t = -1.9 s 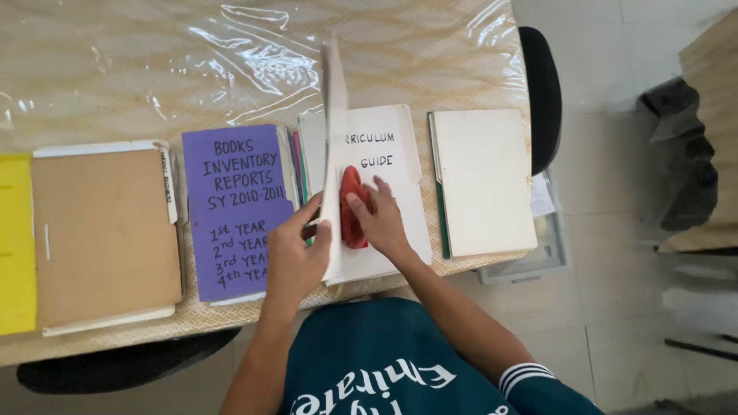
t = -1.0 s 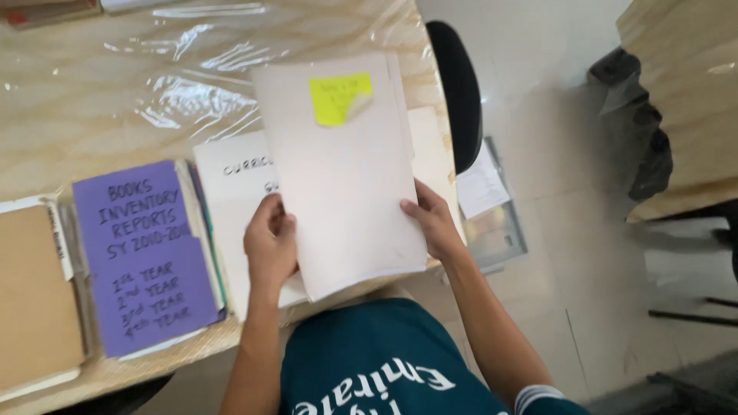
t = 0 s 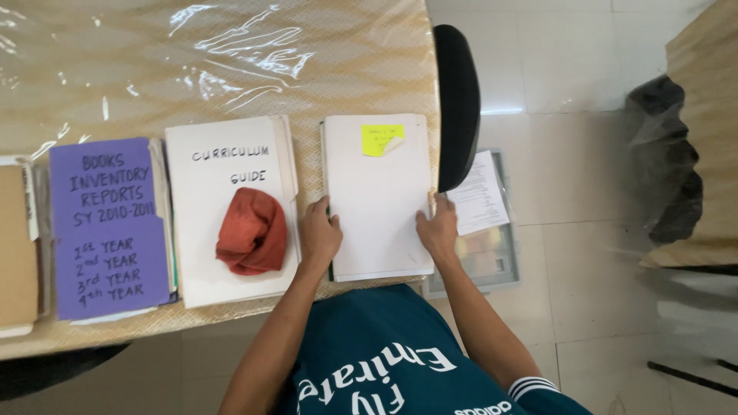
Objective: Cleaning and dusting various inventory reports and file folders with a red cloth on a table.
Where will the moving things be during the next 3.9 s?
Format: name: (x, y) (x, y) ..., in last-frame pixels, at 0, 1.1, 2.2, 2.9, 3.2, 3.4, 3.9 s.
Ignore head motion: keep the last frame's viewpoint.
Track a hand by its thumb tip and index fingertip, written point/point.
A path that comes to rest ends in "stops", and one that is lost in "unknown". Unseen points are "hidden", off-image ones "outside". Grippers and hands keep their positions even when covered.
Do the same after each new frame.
white folder with yellow sticky note: (378, 196) (354, 189) stops
red cloth: (251, 232) (241, 229) (213, 183) (253, 257) (283, 156) (233, 163) (246, 260)
left hand: (333, 218)/(323, 199) (204, 217)/(197, 203) (217, 225)/(202, 199) (207, 221)/(193, 194) (212, 221)/(198, 194) (218, 222)/(204, 193) (213, 221)/(204, 198)
right hand: (418, 214)/(431, 195) (209, 233)/(231, 194) (192, 196)/(184, 163) (231, 283)/(217, 238) (254, 158)/(271, 121) (203, 174)/(209, 137) (227, 272)/(214, 240)

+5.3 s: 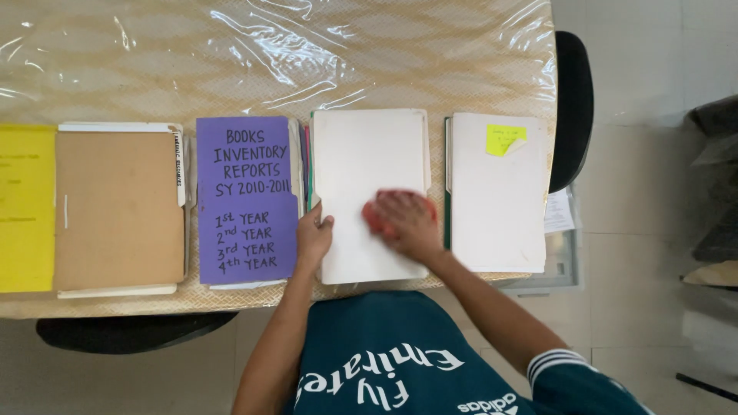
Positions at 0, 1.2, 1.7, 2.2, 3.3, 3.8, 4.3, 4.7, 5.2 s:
red cloth: (398, 214) (400, 136) (379, 202) (349, 197) (357, 164) (354, 245) (408, 152) (393, 146) (424, 210)
left hand: (331, 219)/(319, 203) (334, 218)/(321, 202) (331, 218)/(321, 201) (329, 224)/(325, 203) (327, 213)/(324, 205) (321, 208)/(330, 199) (330, 220)/(324, 203) (329, 212)/(319, 190) (389, 223)/(397, 195)
right hand: (371, 240)/(371, 203) (377, 147)/(386, 115) (371, 223)/(361, 193) (337, 215)/(328, 184) (339, 177)/(337, 147) (340, 262)/(334, 231) (390, 163)/(395, 136) (395, 129)/(393, 111) (407, 203)/(406, 192)

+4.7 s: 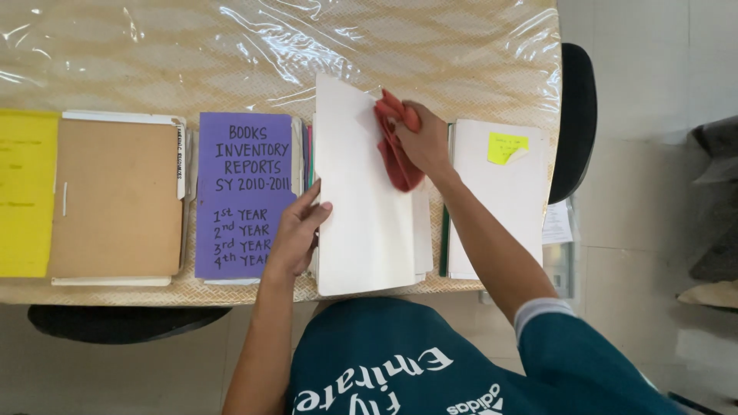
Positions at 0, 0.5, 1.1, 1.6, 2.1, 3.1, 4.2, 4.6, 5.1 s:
white Curriculum Guide folder: (364, 190) (370, 184) (372, 181) (372, 177) (375, 180) (375, 180) (375, 180) (374, 175) (382, 186)
red cloth: (398, 143) (427, 208) (391, 209) (381, 240) (377, 200) (404, 184) (400, 184) (346, 250) (359, 228)
left hand: (330, 205)/(322, 183) (390, 219)/(399, 192) (338, 231)/(338, 198) (337, 227)/(338, 198) (357, 205)/(344, 181) (362, 208)/(364, 199) (339, 209)/(328, 198) (324, 202)/(316, 185) (333, 209)/(329, 184)
right hand: (401, 125)/(400, 107) (409, 200)/(409, 190) (371, 227)/(376, 189) (374, 251)/(369, 227) (374, 196)/(375, 175) (396, 179)/(403, 173) (396, 199)/(409, 177) (349, 266)/(347, 239) (346, 244)/(342, 221)

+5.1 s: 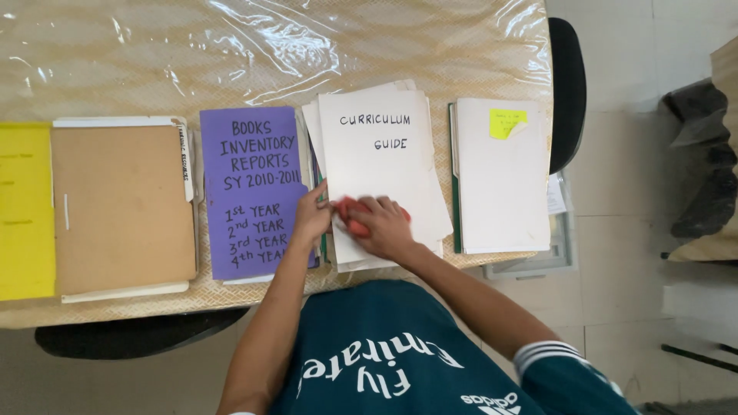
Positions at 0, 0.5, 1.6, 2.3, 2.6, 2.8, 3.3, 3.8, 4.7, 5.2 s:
white Curriculum Guide folder: (383, 174) (386, 171) (375, 156) (499, 181) (492, 178) (490, 178) (490, 177) (502, 173) stops
red cloth: (367, 217) (361, 200) hidden (419, 211) (419, 211) (419, 211) (419, 211) (419, 211) (398, 193) (374, 211)
left hand: (334, 201)/(328, 176) (334, 200)/(333, 177) (324, 189)/(314, 161) (458, 204)/(452, 179) (452, 201)/(446, 179) (449, 202)/(441, 179) (447, 201)/(439, 179) (376, 192)/(363, 175) (340, 213)/(326, 183) (336, 216)/(322, 185)
right hand: (353, 234)/(348, 212) (351, 220)/(343, 193) (432, 177)/(437, 157) (541, 202)/(542, 185) (531, 198)/(532, 183) (528, 196)/(531, 181) (527, 200)/(531, 187) (482, 192)/(486, 168) (384, 215)/(377, 185) (365, 233)/(351, 203)

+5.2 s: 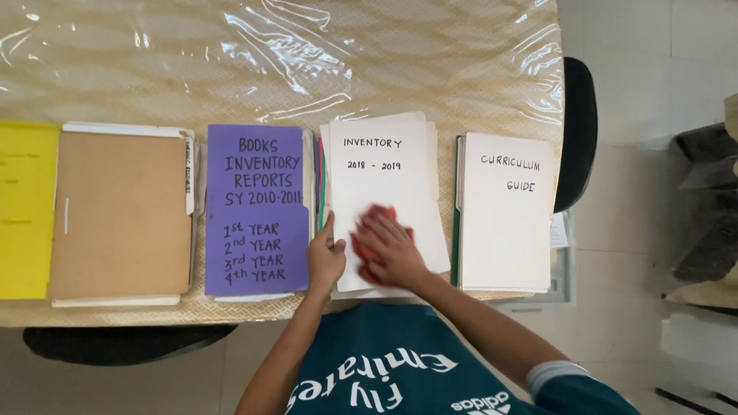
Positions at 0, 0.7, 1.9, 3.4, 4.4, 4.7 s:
red cloth: (379, 242) (379, 246) (358, 174) (396, 251) (378, 143) (389, 186)
left hand: (343, 242)/(330, 211) (344, 241)/(330, 211) (348, 239)/(335, 209) (367, 259)/(368, 225) (369, 270)/(367, 227) (368, 268)/(364, 229)
right hand: (370, 262)/(358, 233) (372, 276)/(352, 244) (345, 196)/(341, 165) (390, 262)/(385, 232) (366, 154)/(360, 124) (386, 210)/(371, 186)

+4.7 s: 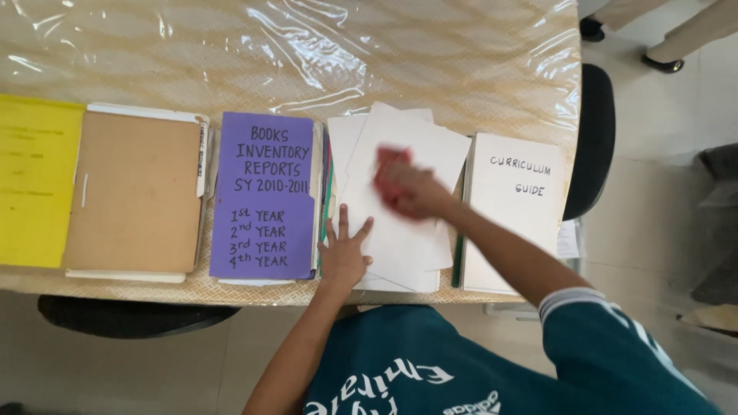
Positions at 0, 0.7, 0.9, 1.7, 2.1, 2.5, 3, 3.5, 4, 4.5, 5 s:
red cloth: (398, 180) (401, 132) (376, 187) (406, 246) (382, 195) (431, 246) (427, 220) (349, 180) (350, 194) (410, 191) (380, 180)
left hand: (371, 261)/(369, 222) (372, 260)/(372, 217) (374, 257)/(353, 207) (371, 258)/(341, 207) (376, 257)/(341, 207) (376, 255)/(353, 203) (422, 259)/(414, 223) (420, 268)/(417, 231) (422, 268)/(421, 229) (375, 204)/(375, 191) (377, 200)/(389, 192)
right hand: (393, 205)/(380, 179) (390, 135)/(389, 108) (361, 210)/(358, 179) (392, 271)/(384, 237) (363, 216)/(364, 186) (412, 272)/(410, 240) (432, 230)/(440, 194) (343, 198)/(331, 178) (343, 223)/(325, 202) (406, 191)/(406, 158) (382, 177)/(387, 163)

